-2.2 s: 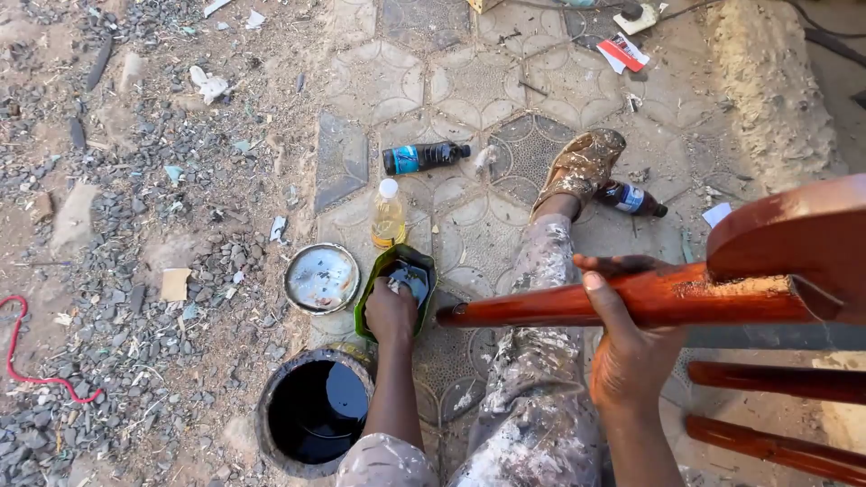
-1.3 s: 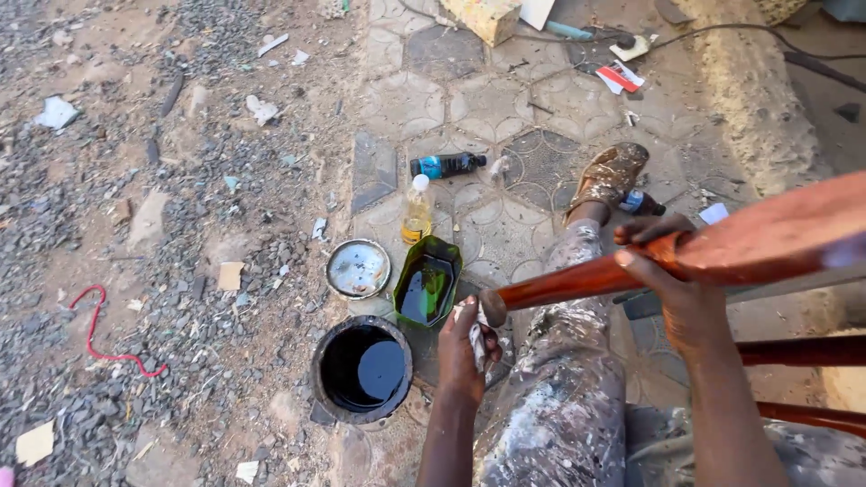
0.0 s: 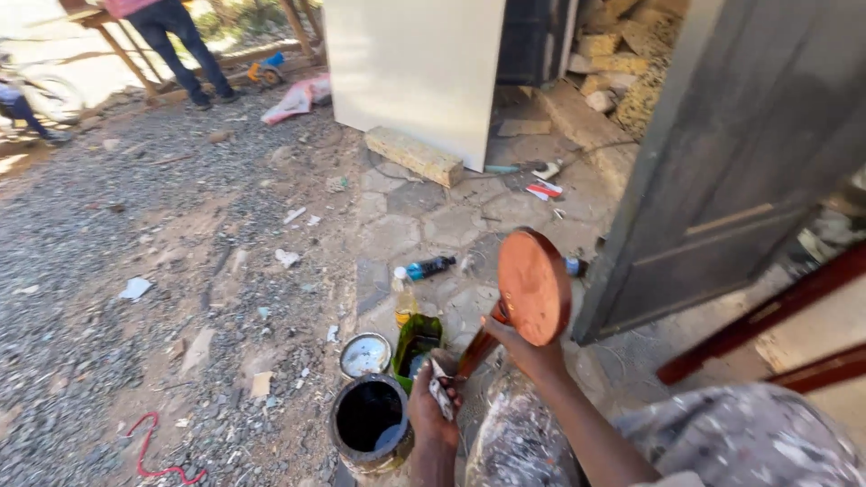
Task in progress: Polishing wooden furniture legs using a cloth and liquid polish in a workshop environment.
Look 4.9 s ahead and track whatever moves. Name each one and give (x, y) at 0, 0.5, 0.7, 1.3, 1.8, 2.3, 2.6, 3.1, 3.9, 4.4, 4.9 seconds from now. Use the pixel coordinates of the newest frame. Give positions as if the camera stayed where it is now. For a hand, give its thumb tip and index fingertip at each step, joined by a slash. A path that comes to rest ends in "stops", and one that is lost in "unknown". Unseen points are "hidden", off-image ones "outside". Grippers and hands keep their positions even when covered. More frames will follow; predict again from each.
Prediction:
red-brown wooden leg with round disc: (514, 304) (518, 311) (518, 309) (544, 296) (548, 276) (541, 274) (545, 272) (544, 270) (563, 278) (562, 275) (546, 278)
white polishing cloth: (441, 386) (444, 396) (444, 394) (472, 394) (461, 357) (459, 359) (489, 323) (494, 315) (446, 382) (460, 385) (467, 385)
left hand: (423, 367)/(435, 368) (425, 377)/(437, 376) (425, 372)/(437, 373) (464, 375)/(465, 373) (457, 348)/(462, 348) (459, 351)/(461, 355) (497, 315)/(496, 306) (504, 310)/(503, 299) (446, 373)/(446, 376) (460, 377)/(464, 378) (448, 366)/(454, 358)
right hand: (491, 323)/(507, 300) (493, 329)/(504, 310) (492, 330)/(507, 305) (516, 296)/(524, 284) (517, 281)/(528, 269) (512, 271)/(520, 265) (504, 267)/(518, 264) (511, 275)/(522, 262) (525, 283)/(546, 267) (524, 280)/(539, 265) (518, 277)/(540, 263)

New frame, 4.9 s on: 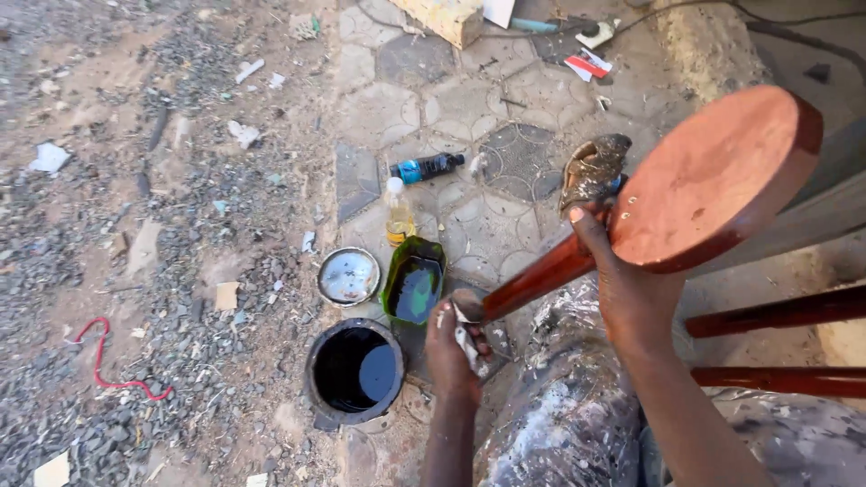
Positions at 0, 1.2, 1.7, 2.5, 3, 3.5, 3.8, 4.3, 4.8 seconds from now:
red-brown wooden leg with round disc: (629, 227) (643, 226) (633, 199) (671, 224) (673, 220) (667, 221) (656, 227) (660, 273) (647, 231)
white polishing cloth: (468, 331) (503, 272) (504, 276) (449, 294) (456, 296) (458, 292) (529, 273) (436, 334) (405, 278)
left hand: (447, 308)/(453, 293) (521, 264)/(524, 256) (522, 273)/(521, 261) (451, 286)/(445, 291) (460, 289)/(455, 289) (456, 284)/(459, 287) (539, 278)/(540, 263) (436, 327)/(432, 332) (409, 287)/(399, 281)
right hand: (584, 223)/(621, 197) (587, 239)/(644, 201) (589, 219)/(580, 211) (603, 225)/(625, 221) (616, 220)/(643, 212) (626, 213)/(637, 218) (630, 218)/(641, 220) (649, 267)/(681, 250) (629, 235)/(669, 191)

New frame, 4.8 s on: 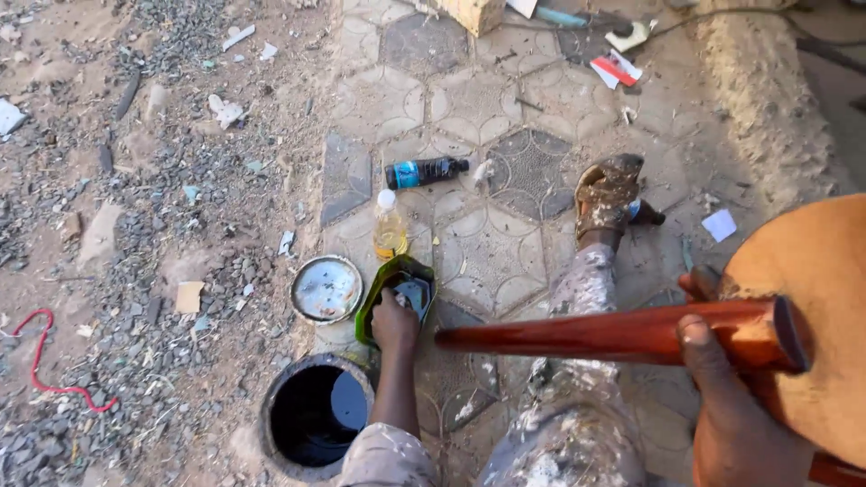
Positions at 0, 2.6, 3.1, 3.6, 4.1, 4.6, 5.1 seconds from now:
red-brown wooden leg with round disc: (717, 335) (684, 360) (669, 364) (682, 361) (658, 348) (667, 360) (670, 364)
white polishing cloth: (402, 298) (438, 335) (483, 353) (429, 355) (585, 370) (425, 338) (420, 347)
left hand: (404, 309)/(394, 300) (440, 331)/(436, 330) (494, 347)/(496, 334) (428, 348)/(419, 353) (615, 386)/(617, 356) (428, 336)/(424, 335) (419, 342)/(413, 340)
right hand: (692, 337)/(756, 289) (761, 383)/(761, 301) (737, 379)/(744, 300) (742, 379)/(749, 303) (735, 346)/(740, 287) (750, 344)/(748, 286) (785, 375)/(770, 324)

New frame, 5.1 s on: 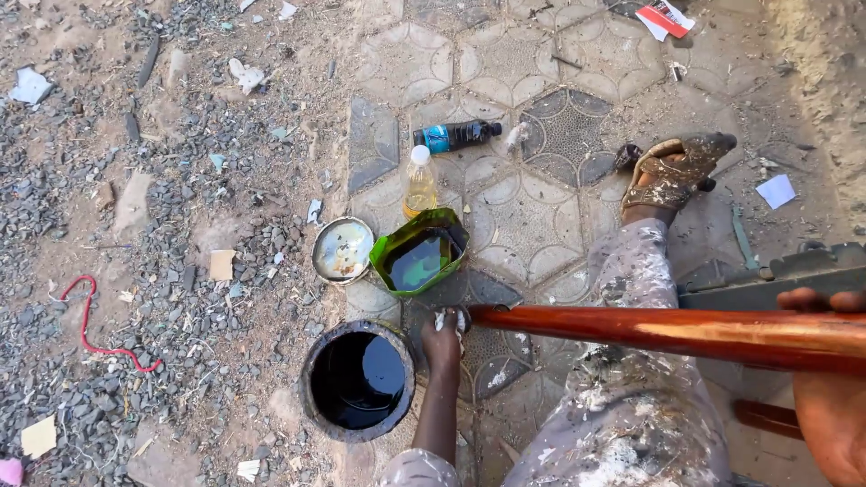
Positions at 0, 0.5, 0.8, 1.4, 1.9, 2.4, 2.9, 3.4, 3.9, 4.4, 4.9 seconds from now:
red-brown wooden leg with round disc: (731, 335) (724, 344) (724, 343) (742, 352) (740, 364) (765, 345) (780, 307) (754, 341) (818, 417) outside outside
white polishing cloth: (451, 321) (477, 345) (476, 334) (455, 320) (465, 309) (465, 324) (479, 335) (562, 365) (620, 378) outside (501, 374)
left hand: (450, 315)/(443, 314) (475, 333)/(474, 327) (477, 326)/(481, 326) (464, 317)/(459, 312) (471, 308)/(465, 300) (470, 317)/(463, 313) (485, 317)/(495, 315) (576, 343)/(582, 322) (638, 376)/(629, 356) outside/(677, 468) (570, 396)/(488, 333)
right hand: outside/(849, 293) (855, 315)/(845, 280) (833, 368)/(844, 300) (799, 373)/(805, 294) (796, 383)/(806, 331) (762, 370)/(781, 300) (768, 343)/(824, 284) outside outside outside outside

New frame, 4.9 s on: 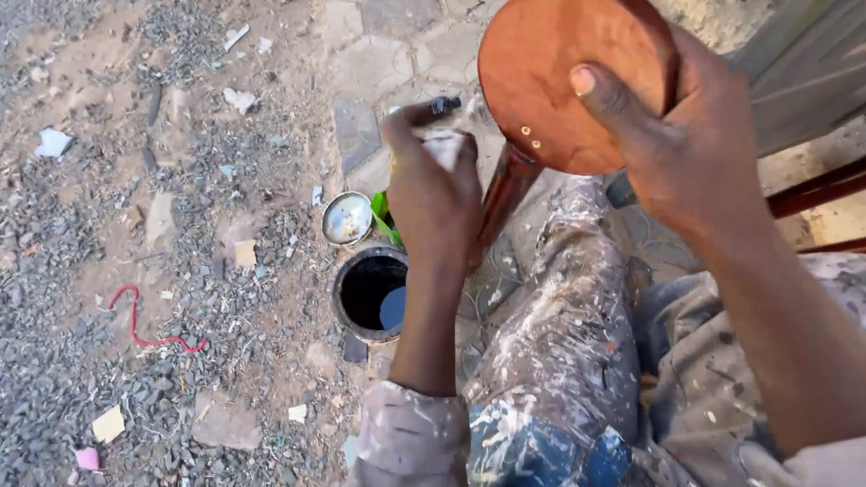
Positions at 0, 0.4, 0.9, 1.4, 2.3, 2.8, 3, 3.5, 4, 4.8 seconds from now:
red-brown wooden leg with round disc: (548, 122) (568, 99) (622, 111) (642, 124) (631, 120) (633, 118) (639, 126) (647, 73) (649, 100) (643, 89)
white polishing cloth: (444, 146) (479, 149) (482, 215) (475, 248) (541, 191) (546, 155) (527, 193) (601, 108) (567, 140) (597, 60)
left hand: (483, 150)/(431, 121) (480, 125)/(484, 119) (495, 197)/(499, 211) (484, 232)/(485, 235) (555, 178)/(554, 164) (560, 145)/(559, 145) (539, 172)/(538, 175) (610, 155)/(615, 131) (587, 129)/(572, 119) (595, 83)/(565, 17)
right hand: (589, 92)/(604, 36) (685, 9)/outside outside (745, 19)/outside (677, 37)/outside (672, 50)/(668, 5) (680, 50)/(671, 8) (688, 4)/outside (703, 16)/outside outside

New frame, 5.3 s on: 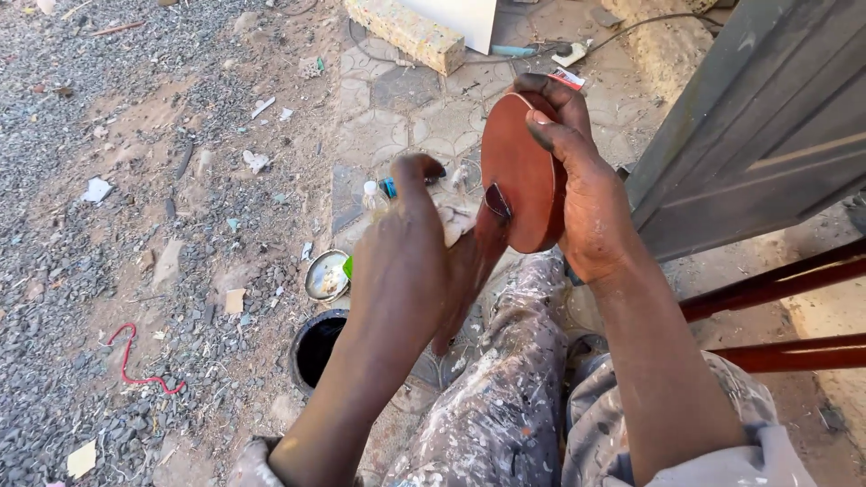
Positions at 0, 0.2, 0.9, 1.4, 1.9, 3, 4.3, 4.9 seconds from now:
red-brown wooden leg with round disc: (507, 203) (515, 199) (518, 211) (516, 201) (508, 196) (523, 209) (526, 177) (507, 167)
white polishing cloth: (455, 223) (483, 201) (498, 164) (471, 217) (468, 249) (436, 308) (391, 276) (395, 291)
left hand: (478, 223)/(422, 172) (497, 212)/(453, 150) (484, 178)/(455, 118) (494, 217)/(483, 195) (484, 269)/(479, 249) (447, 300)/(444, 296) (393, 276)/(388, 278) (396, 280)/(394, 290)
right hand: (540, 128)/(519, 88) (540, 131)/(520, 88) (534, 132)/(511, 89) (543, 130)/(532, 87) (548, 125)/(542, 87) (558, 124)/(599, 97) (628, 90)/(583, 102) (590, 80)/(557, 97)

